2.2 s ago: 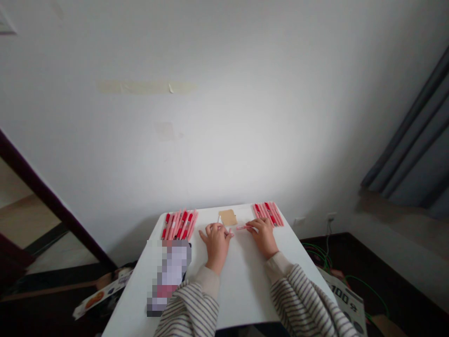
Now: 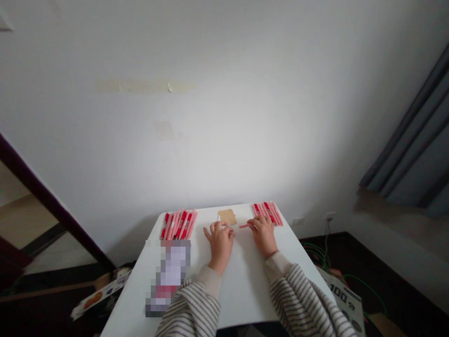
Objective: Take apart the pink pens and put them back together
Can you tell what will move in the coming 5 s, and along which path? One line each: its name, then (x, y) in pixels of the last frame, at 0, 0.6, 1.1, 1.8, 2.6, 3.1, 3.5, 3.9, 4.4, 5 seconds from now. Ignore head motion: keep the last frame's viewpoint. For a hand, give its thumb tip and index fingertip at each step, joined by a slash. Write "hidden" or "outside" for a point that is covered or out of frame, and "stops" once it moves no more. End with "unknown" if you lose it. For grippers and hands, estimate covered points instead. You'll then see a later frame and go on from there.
pink pen upper barrel: (246, 226) (246, 227) (246, 228) (242, 235) stops
pink pen grip section: hidden hidden hidden hidden (218, 227) (218, 227) (217, 228) (216, 228) (223, 228) (228, 229)
white pen refill: (219, 218) (219, 218) (219, 218) (219, 218) (219, 218) (219, 218) (219, 220) (217, 220) (231, 220) (238, 226)
left hand: (233, 234)/(234, 233) (235, 236)/(234, 235) (234, 235)/(233, 235) (230, 233)/(230, 230) (220, 231)/(217, 226) (219, 232)/(217, 227) (216, 231)/(214, 232) (215, 231)/(212, 232) (224, 228)/(223, 229) (229, 231)/(229, 229)

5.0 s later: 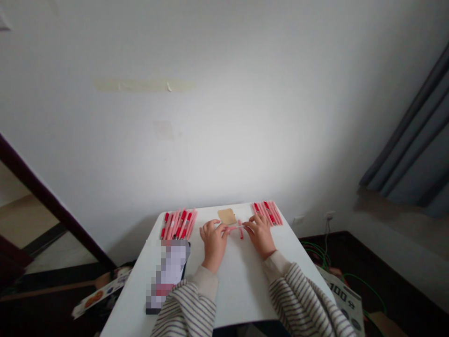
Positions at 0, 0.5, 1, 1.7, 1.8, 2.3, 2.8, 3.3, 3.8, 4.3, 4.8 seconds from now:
pink pen grip section: (227, 228) (224, 227) (222, 226) (222, 226) (222, 226) (222, 226) (222, 225) (221, 224) (220, 223) (217, 228) (217, 227)
left hand: (228, 230)/(228, 229) (223, 229)/(224, 226) (221, 227)/(220, 227) (220, 227)/(219, 226) (220, 227)/(220, 226) (220, 227)/(220, 226) (220, 226)/(220, 226) (220, 226)/(219, 225) (218, 226)/(218, 225) (215, 229)/(212, 231) (216, 229)/(212, 231)

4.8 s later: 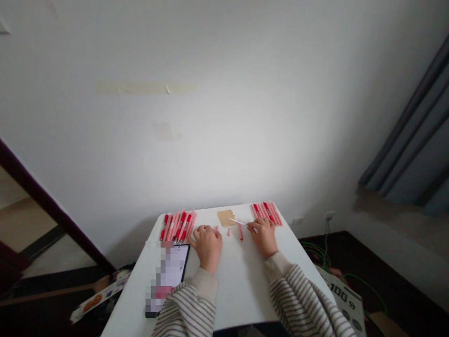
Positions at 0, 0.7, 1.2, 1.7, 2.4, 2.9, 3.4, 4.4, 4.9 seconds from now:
white pen refill: (239, 222) (239, 222) (238, 223) (234, 226) (237, 224) (237, 224) (237, 225) (233, 226) (214, 222)
left hand: (215, 230)/(212, 232) (213, 228)/(210, 231) (216, 229)/(214, 227) (221, 230)/(223, 228) (218, 233)/(218, 234) (218, 233)/(219, 234) (217, 233)/(218, 233) (222, 231)/(223, 230) (213, 231)/(211, 229)

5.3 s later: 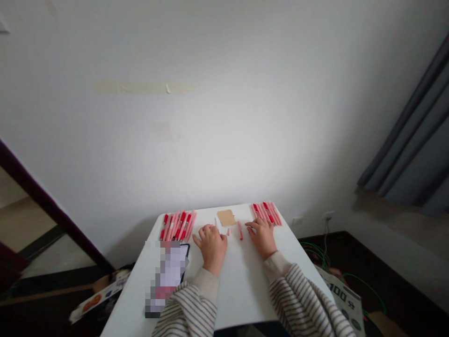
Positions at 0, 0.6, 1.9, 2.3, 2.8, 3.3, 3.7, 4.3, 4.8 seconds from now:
left hand: (219, 236)/(217, 231) (222, 236)/(219, 233) (220, 243)/(213, 226) (220, 244)/(214, 226) (223, 244)/(215, 227) (223, 244)/(215, 226) (222, 244)/(215, 227) (230, 232)/(228, 227) (229, 232)/(228, 232)
right hand: (249, 227)/(245, 225) (250, 227)/(245, 225) (249, 233)/(243, 225) (243, 230)/(239, 222) (240, 233)/(233, 224) (238, 233)/(232, 228) (239, 230)/(232, 224) (245, 225)/(242, 223) (246, 226)/(242, 223)

